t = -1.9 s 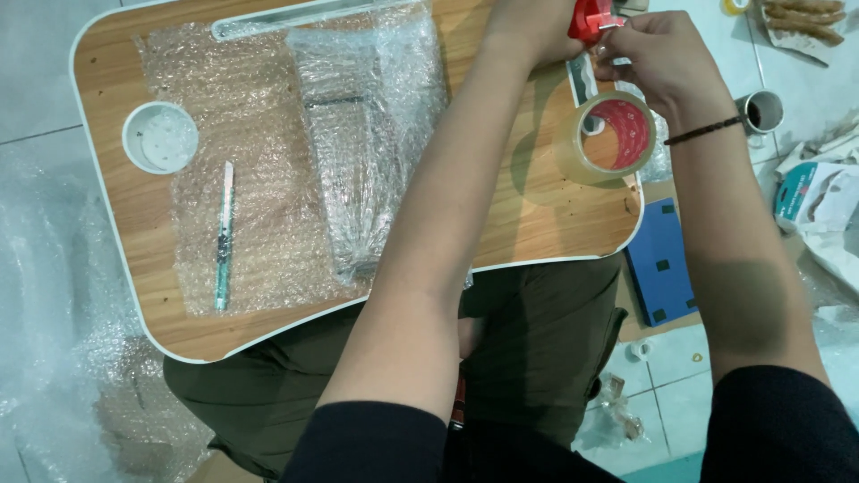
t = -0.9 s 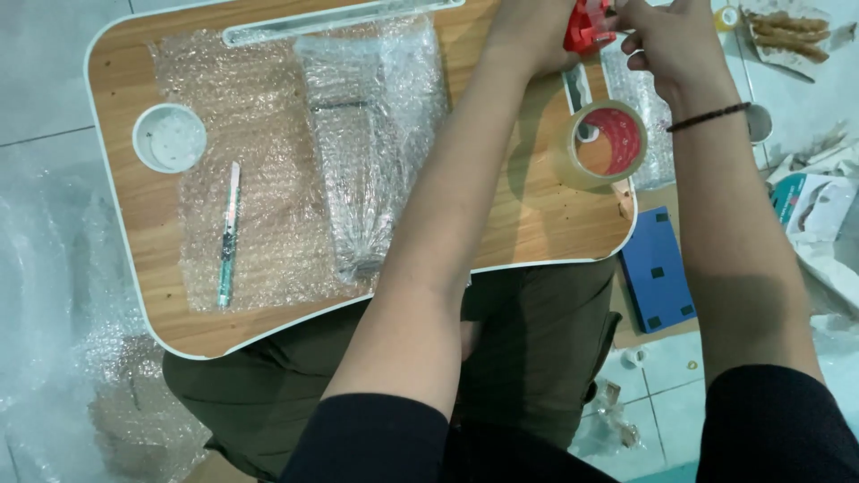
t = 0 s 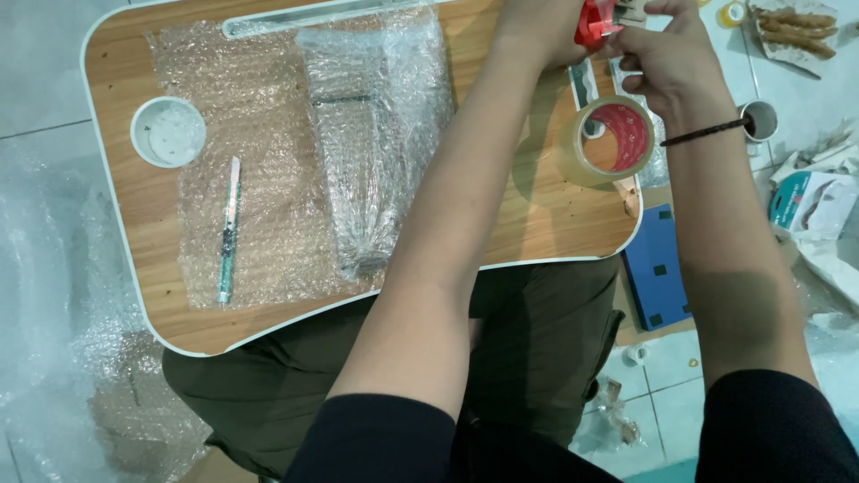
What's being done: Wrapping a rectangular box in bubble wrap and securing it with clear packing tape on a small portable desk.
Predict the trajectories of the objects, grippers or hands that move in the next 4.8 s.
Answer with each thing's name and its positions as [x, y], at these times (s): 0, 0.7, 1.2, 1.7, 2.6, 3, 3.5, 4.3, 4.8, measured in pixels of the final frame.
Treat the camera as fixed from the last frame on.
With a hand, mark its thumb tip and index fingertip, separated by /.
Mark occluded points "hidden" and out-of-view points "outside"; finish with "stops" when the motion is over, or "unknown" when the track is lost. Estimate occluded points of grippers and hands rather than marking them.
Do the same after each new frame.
small strip of clear tape: hidden hidden hidden hidden [448, 222] [403, 197] [414, 191] hidden hidden
small strip of clear tape: hidden hidden hidden hidden hidden hidden hidden [435, 192] [432, 169]
right hand: [621, 38]/[646, 3] [612, 60]/[646, 12] [671, 66]/[732, 8] [575, 150]/[648, 86] [485, 240]/[547, 202] [423, 236]/[427, 153] [419, 236]/[430, 137] [494, 250]/[441, 176] [454, 221]/[434, 157]

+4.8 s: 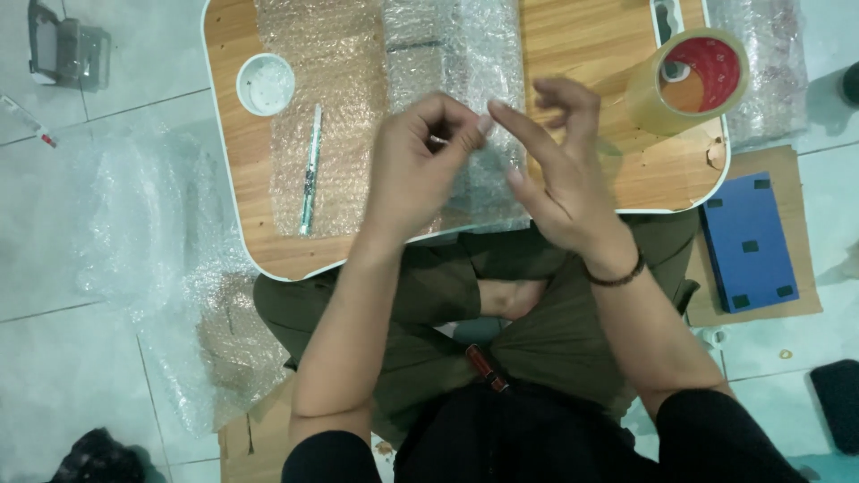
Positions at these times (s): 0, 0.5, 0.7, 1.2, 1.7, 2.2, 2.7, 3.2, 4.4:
bubble-wrapped rectangular box: [454, 83] [455, 110] [454, 113] [453, 114] [449, 112] [446, 104] [449, 108] [450, 98] [455, 128]
clear bubble wrap sheet: [336, 103] [336, 103] [336, 103] [336, 103] [336, 103] [306, 124] [373, 81] [451, 99] [452, 128]
small strip of clear tape: [489, 118] [447, 15] [451, 21] hidden hidden hidden hidden hidden hidden
left hand: [488, 126]/[481, 137] [433, 23]/[431, 48] [443, 30]/[430, 51] [450, 53]/[419, 35] [364, 53]/[359, 38] [274, 175]/[274, 190] [423, 108]/[409, 78] [514, 150]/[508, 102] [330, 85]/[324, 93]
right hand: [506, 168]/[491, 108] [462, 75]/[464, 12] [460, 83]/[464, 11] [461, 84]/[459, 12] [458, 72]/[449, 24] [442, 73]/outside [465, 96]/[470, 28] [505, 80]/[508, 54] [582, 150]/[620, 83]

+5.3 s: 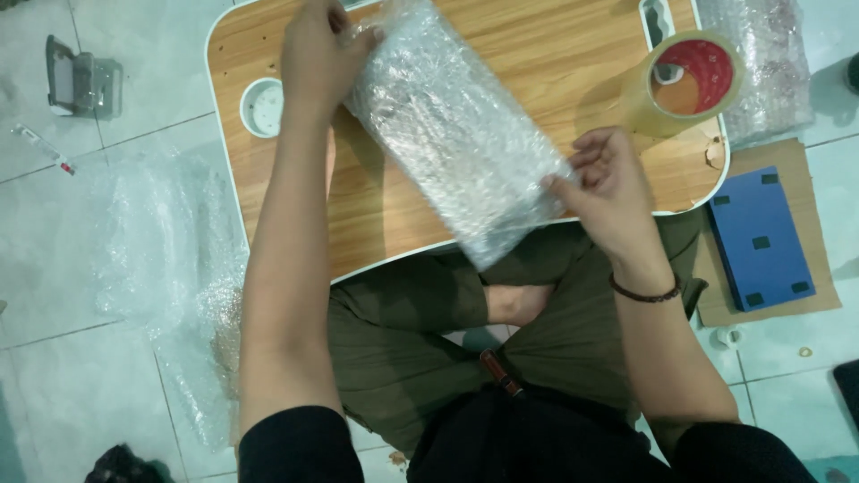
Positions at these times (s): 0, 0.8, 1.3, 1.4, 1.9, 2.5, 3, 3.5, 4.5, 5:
bubble-wrapped rectangular box: [454, 129] [436, 120] [438, 127] stops
clear bubble wrap sheet: [454, 126] [436, 117] [438, 124] stops
left hand: [369, 32]/[342, 22] [475, 192]/[435, 116] [629, 29]/outside [641, 22]/outside [671, 16]/outside [669, 25]/outside [674, 26]/outside stops
right hand: [553, 181]/[577, 144] [528, 231]/[539, 200] outside outside outside outside [697, 6]/outside [694, 18]/[687, 20] outside outside

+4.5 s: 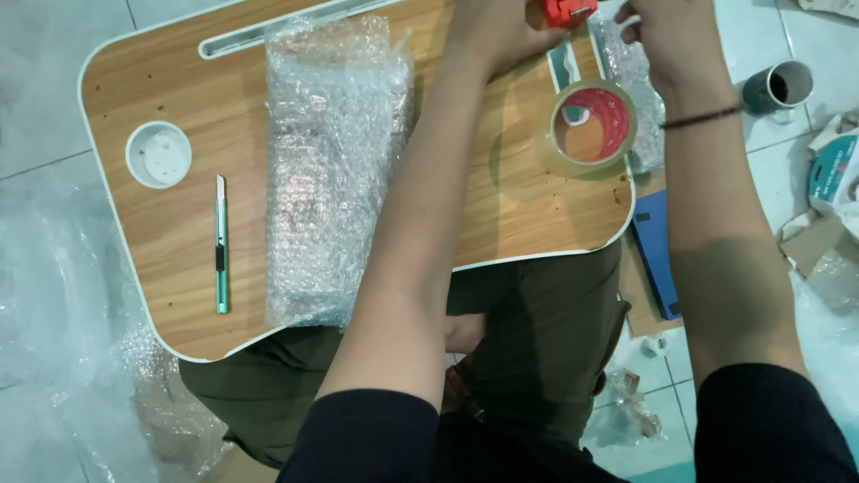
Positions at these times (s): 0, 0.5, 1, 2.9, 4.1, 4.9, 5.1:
left hand: [573, 36]/[542, 0] [572, 36]/[543, 1] [581, 38]/[542, 0] [365, 60]/[344, 1] [371, 145]/[351, 86] [419, 304]/[395, 261] [355, 221]/[358, 199]
right hand: [628, 0]/outside [600, 0]/[599, 2] [589, 23]/[596, 17] [526, 107]/[514, 74] [406, 16]/[422, 3] [436, 144]/[465, 76] [438, 86]/outside

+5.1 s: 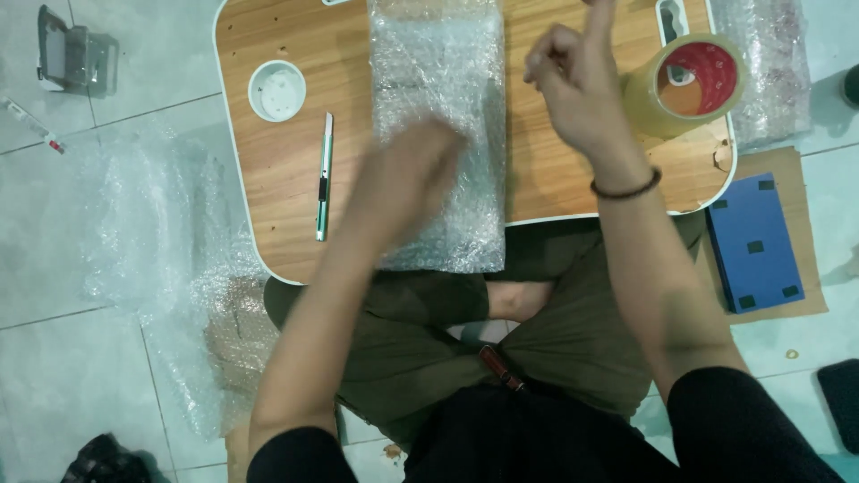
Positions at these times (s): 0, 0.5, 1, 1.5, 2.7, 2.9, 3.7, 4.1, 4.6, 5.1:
left hand: [450, 164]/[457, 143] [462, 140]/[465, 36] [466, 142]/[463, 35] [466, 142]/[466, 36] [474, 244]/[466, 152] [472, 245]/[466, 151] [476, 256]/[465, 153] [447, 241]/[440, 183] [410, 253]/[395, 218] [455, 263]/[424, 231]
right hand: [537, 59]/outside [499, 47]/[493, 58] [478, 69]/[488, 6] [495, 72]/outside [506, 190]/[507, 198] [505, 186]/[518, 204] [517, 190]/[542, 187] [511, 201]/[527, 183] [502, 247]/[518, 212] [498, 212]/[525, 190]

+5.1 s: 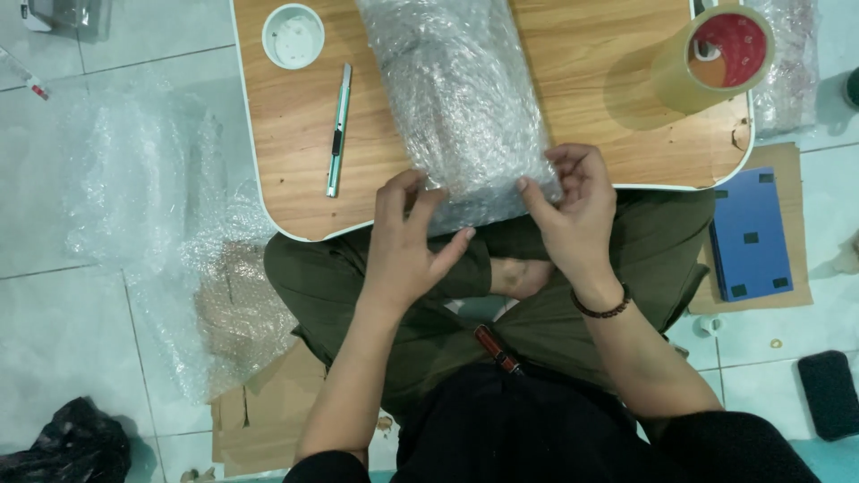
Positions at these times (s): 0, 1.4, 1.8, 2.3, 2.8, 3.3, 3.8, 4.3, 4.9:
bubble-wrapped rectangular box: [455, 97] [457, 74] stops
clear bubble wrap sheet: [455, 94] [457, 74] stops
left hand: [475, 228]/[445, 193] [446, 178]/[454, 143] [444, 186]/[446, 170] [457, 183]/[452, 162] [444, 160]/[450, 146] [417, 190]/[439, 184] [443, 181]/[428, 187] [443, 179]/[436, 156] [483, 193]/[445, 175]
right hand: [520, 178]/[551, 156] [519, 158]/[529, 151] [504, 179]/[527, 164] [515, 186]/[528, 178] [504, 188]/[509, 177] [516, 187]/[533, 169] [519, 165]/[536, 164] [517, 157]/[519, 148] [519, 165]/[522, 164]

